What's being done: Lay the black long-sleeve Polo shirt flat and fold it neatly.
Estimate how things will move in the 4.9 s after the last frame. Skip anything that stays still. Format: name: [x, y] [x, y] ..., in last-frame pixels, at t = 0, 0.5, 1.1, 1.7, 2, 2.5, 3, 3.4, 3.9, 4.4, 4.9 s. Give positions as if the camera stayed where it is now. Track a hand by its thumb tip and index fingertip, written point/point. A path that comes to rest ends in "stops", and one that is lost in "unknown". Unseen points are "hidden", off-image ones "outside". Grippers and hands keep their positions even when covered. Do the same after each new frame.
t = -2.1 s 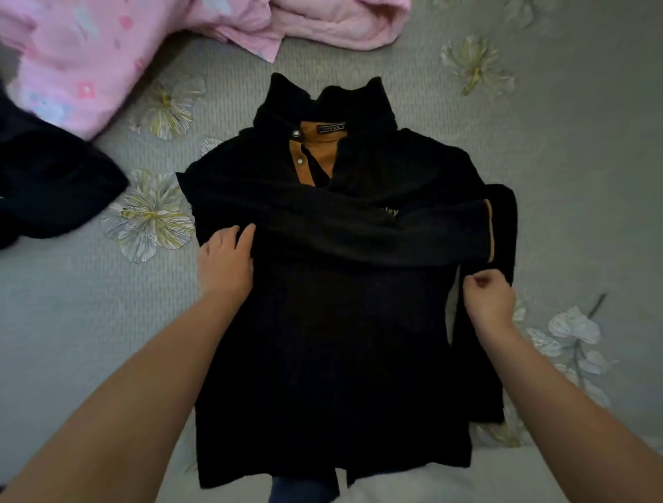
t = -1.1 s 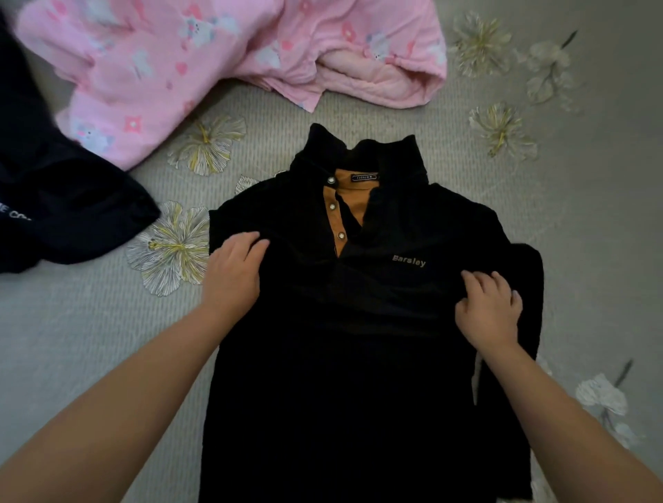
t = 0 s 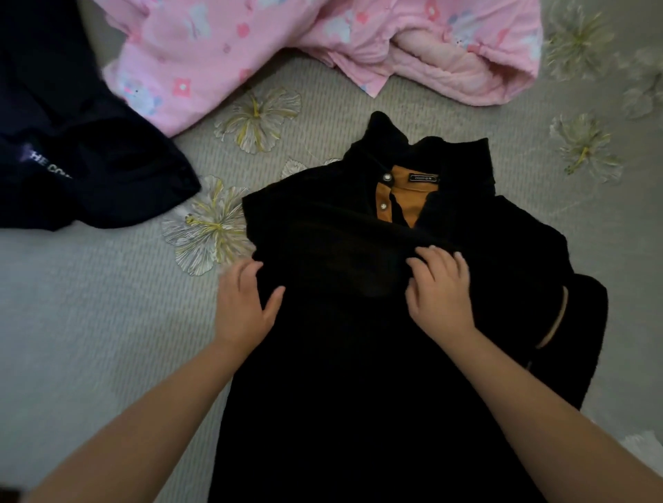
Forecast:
black long-sleeve polo shirt: [383, 332] [349, 335] [328, 318] [326, 319] [355, 338] [380, 332] [433, 393] [400, 383] [373, 352] [386, 354] [410, 352]
left hand: [278, 284]/[256, 266] [262, 285]/[259, 277] [255, 277]/[250, 267] [247, 308]/[237, 303] [247, 317]/[243, 293] [448, 382]/[459, 348] [472, 371]/[470, 332] [295, 360]/[278, 323] [262, 303]/[230, 275] [241, 251]/[250, 228] [437, 285]/[441, 253]
right hand: [416, 290]/[413, 269] [246, 196]/[276, 203] [243, 182]/[249, 196] [245, 178]/[271, 168] [350, 233]/[353, 228] [543, 449]/[566, 449] outside [421, 261]/[402, 244] [434, 332]/[442, 300] [498, 343]/[486, 323] [523, 368]/[539, 341]

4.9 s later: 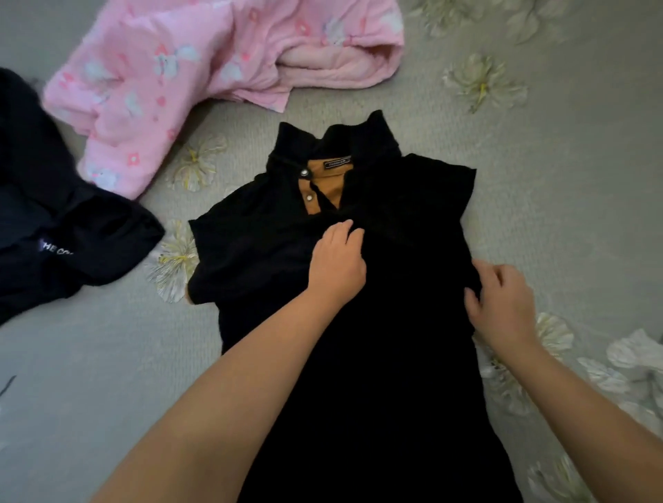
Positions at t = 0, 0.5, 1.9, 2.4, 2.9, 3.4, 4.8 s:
black long-sleeve polo shirt: [357, 316] [408, 294] [373, 302] [348, 302] [328, 298] [341, 315] [346, 349]
left hand: [358, 249]/[357, 221] [469, 189]/[443, 174] [334, 228]/[326, 209] [227, 248]/[228, 256] [223, 252]/[216, 231] [278, 305]/[265, 273] outside/[299, 473]
right hand: [473, 301]/[478, 272] [475, 287]/[474, 284] [407, 241]/[409, 209] [389, 250]/[382, 215] [348, 260]/[371, 229] [392, 318]/[397, 283] outside/[461, 472]

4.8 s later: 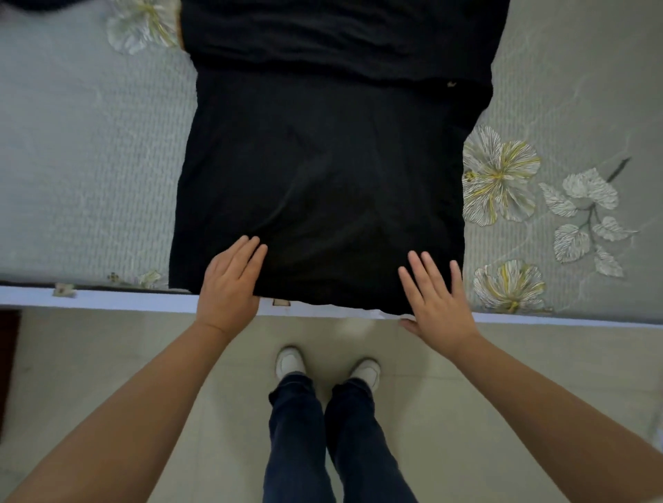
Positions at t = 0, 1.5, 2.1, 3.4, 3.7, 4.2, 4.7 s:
black long-sleeve polo shirt: [331, 124] [326, 71] [342, 45] [336, 47] [344, 38] [342, 44] [343, 46]
left hand: [242, 283]/[253, 258] [111, 77]/[144, 74] outside [238, 47]/[226, 26] [194, 100]/[179, 99] [202, 112]/[209, 117] [180, 121]/[177, 120]
right hand: [411, 344]/[413, 282] [543, 141]/[540, 141] outside [354, 64]/[357, 62] [366, 108]/[374, 105] [366, 139]/[375, 117] [371, 143]/[373, 118]

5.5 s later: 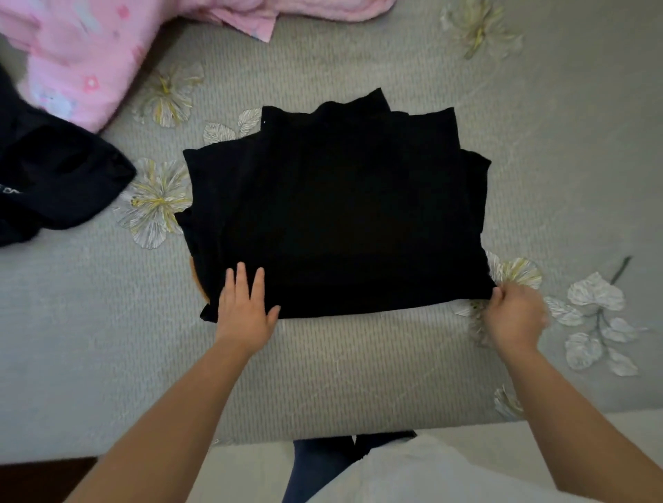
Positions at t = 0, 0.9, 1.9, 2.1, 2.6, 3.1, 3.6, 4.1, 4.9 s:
black long-sleeve polo shirt: [342, 213] [404, 231] [342, 244] [329, 248] [333, 230] [344, 231] outside hidden hidden
left hand: [277, 300]/[254, 263] [451, 163]/[473, 146] [247, 230]/[263, 223] [225, 256]/[244, 215] [270, 306]/[298, 252] [267, 274]/[298, 251] outside unknown
right hand: [501, 292]/[503, 300] [503, 236]/[504, 246] [322, 350]/[323, 344] [276, 377]/[298, 359] [271, 348]/[320, 312] [346, 350]/[360, 303] outside unknown

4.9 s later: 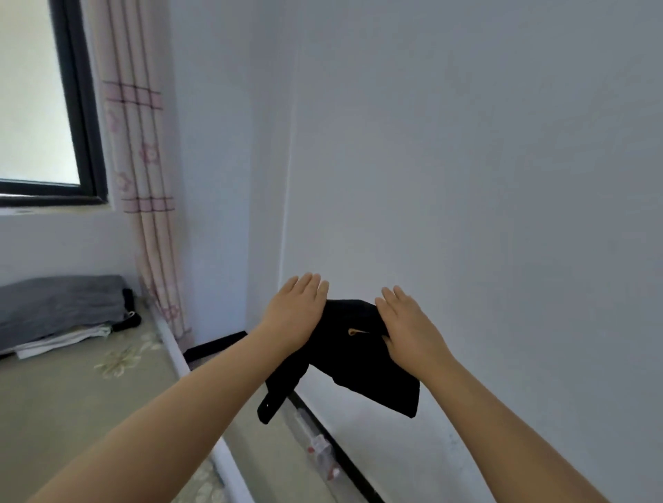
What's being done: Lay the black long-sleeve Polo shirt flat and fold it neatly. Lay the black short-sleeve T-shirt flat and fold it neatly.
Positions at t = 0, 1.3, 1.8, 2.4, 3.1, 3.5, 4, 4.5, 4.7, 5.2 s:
black long-sleeve polo shirt: [350, 351] [131, 316] [82, 310] [17, 308] [16, 309] [7, 300] stops
left hand: [313, 301]/[326, 267] [134, 249]/[133, 231] [78, 249]/[75, 235] [11, 274]/[13, 262] [54, 281]/[42, 278] [64, 244]/[43, 243] [102, 294]/[72, 292] [84, 430]/[26, 447] outside unknown
right hand: [383, 321]/[372, 291] [179, 247]/[167, 229] [121, 236]/[106, 226] [65, 265]/[48, 256] [72, 269]/[58, 266] [79, 236]/[58, 230] [111, 278]/[82, 272] [89, 400]/[39, 402] [1, 490]/outside outside

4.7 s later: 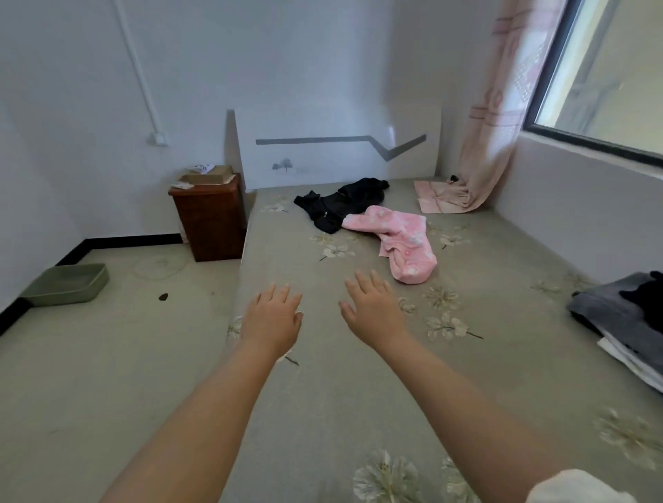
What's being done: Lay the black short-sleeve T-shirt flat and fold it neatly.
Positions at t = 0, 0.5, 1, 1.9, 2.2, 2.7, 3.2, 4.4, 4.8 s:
black short-sleeve printed T-shirt: [323, 211] [323, 211] [323, 211] [323, 211] [323, 211] [323, 211] [320, 209] [280, 229] [281, 235]
left hand: [301, 305]/[300, 281] [228, 268]/[234, 251] [167, 259]/[180, 246] [219, 185]/[224, 182] [238, 171]/[243, 168] [277, 188]/[281, 188] [283, 210]/[284, 217] [300, 222]/[306, 225] [314, 222]/[315, 223]
right hand: [340, 299]/[345, 274] [252, 274]/[264, 257] [182, 269]/[203, 259] [241, 189]/[251, 186] [264, 180]/[274, 178] [298, 202]/[307, 203] [310, 218]/[312, 217] [291, 239]/[293, 243] [310, 241]/[312, 244]

